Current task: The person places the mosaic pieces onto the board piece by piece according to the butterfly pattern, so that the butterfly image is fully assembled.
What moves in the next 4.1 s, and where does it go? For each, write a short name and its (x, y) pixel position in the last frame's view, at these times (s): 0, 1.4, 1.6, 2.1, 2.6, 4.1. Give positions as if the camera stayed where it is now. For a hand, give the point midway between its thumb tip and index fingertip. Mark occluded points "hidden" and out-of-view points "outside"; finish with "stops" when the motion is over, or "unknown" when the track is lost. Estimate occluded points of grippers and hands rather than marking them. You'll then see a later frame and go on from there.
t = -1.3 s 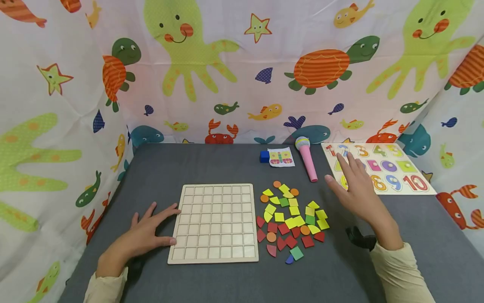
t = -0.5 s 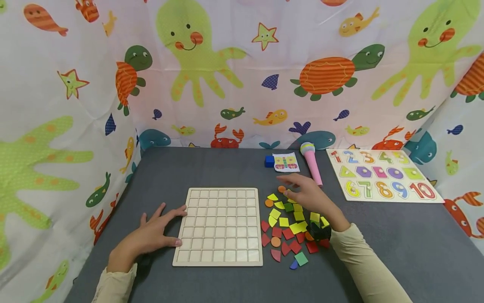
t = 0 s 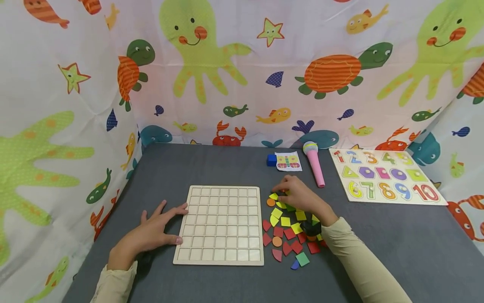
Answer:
yellow quarter-circle mosaic piece: (274, 196) (229, 193) (218, 191) (197, 192) (194, 199) (194, 199)
right hand: (276, 194) (232, 191) (219, 189) (201, 191) (196, 196) (197, 197)

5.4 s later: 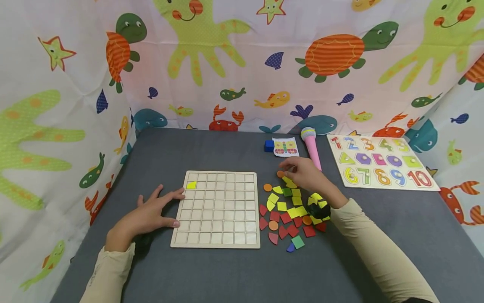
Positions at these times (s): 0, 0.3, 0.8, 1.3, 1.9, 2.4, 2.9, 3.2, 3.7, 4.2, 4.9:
yellow square mosaic piece: (287, 179) (287, 179) (287, 178) (281, 177) (239, 175) (209, 179) (201, 182) stops
right hand: (282, 171) (287, 176) (285, 178) (281, 175) (244, 173) (214, 176) (205, 179) (205, 181) (210, 180) (243, 173) (277, 184)

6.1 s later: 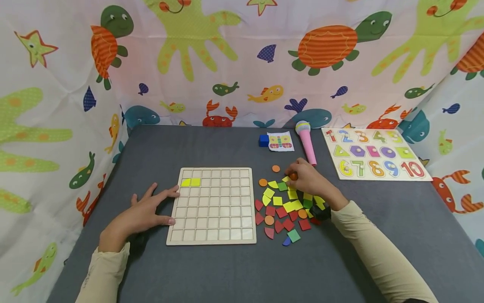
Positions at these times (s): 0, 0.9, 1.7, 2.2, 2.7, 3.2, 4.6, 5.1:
yellow quarter-circle mosaic piece: (286, 179) (274, 174) (229, 174) (215, 178) (205, 181) stops
right hand: (287, 179) (276, 172) (229, 170) (215, 173) (207, 177) (206, 180) (251, 167) (275, 166)

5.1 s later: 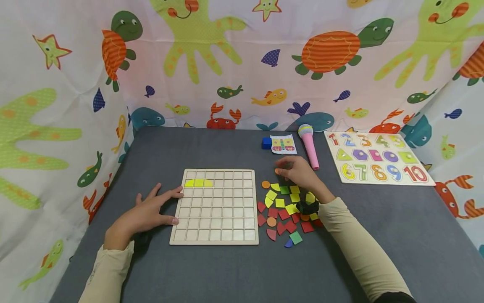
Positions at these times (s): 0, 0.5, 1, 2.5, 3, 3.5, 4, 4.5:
orange round mosaic piece: (278, 171) (278, 171) (260, 172) (219, 183) stops
right hand: (277, 168) (279, 170) (264, 171) (222, 181) (224, 180) (248, 175) (273, 180) (277, 186)

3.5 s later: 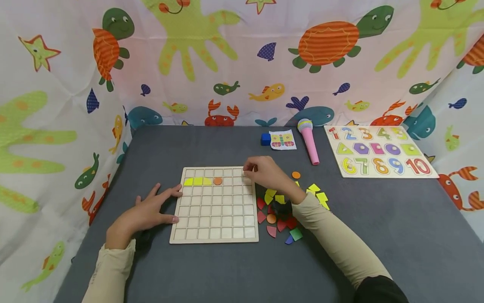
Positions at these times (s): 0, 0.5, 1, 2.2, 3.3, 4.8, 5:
yellow quarter-circle mosaic piece: (274, 184) (274, 184) (275, 183) (233, 181) (227, 181) stops
right hand: (246, 173) (272, 177) (277, 183) (236, 179) (230, 179) (274, 178) (268, 179)

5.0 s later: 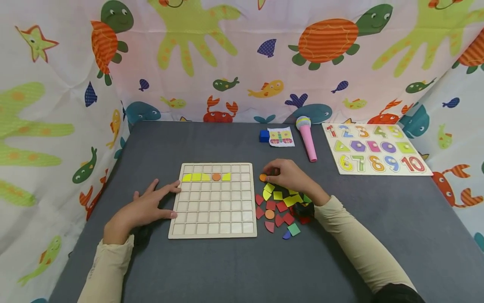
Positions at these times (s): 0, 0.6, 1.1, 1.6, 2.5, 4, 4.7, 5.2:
yellow square mosaic piece: (269, 188) (269, 188) (269, 188) (271, 187) (243, 177) (236, 176) stops
right hand: (266, 176) (264, 176) (266, 179) (271, 186) (246, 174) (258, 171) (288, 177) (294, 182)

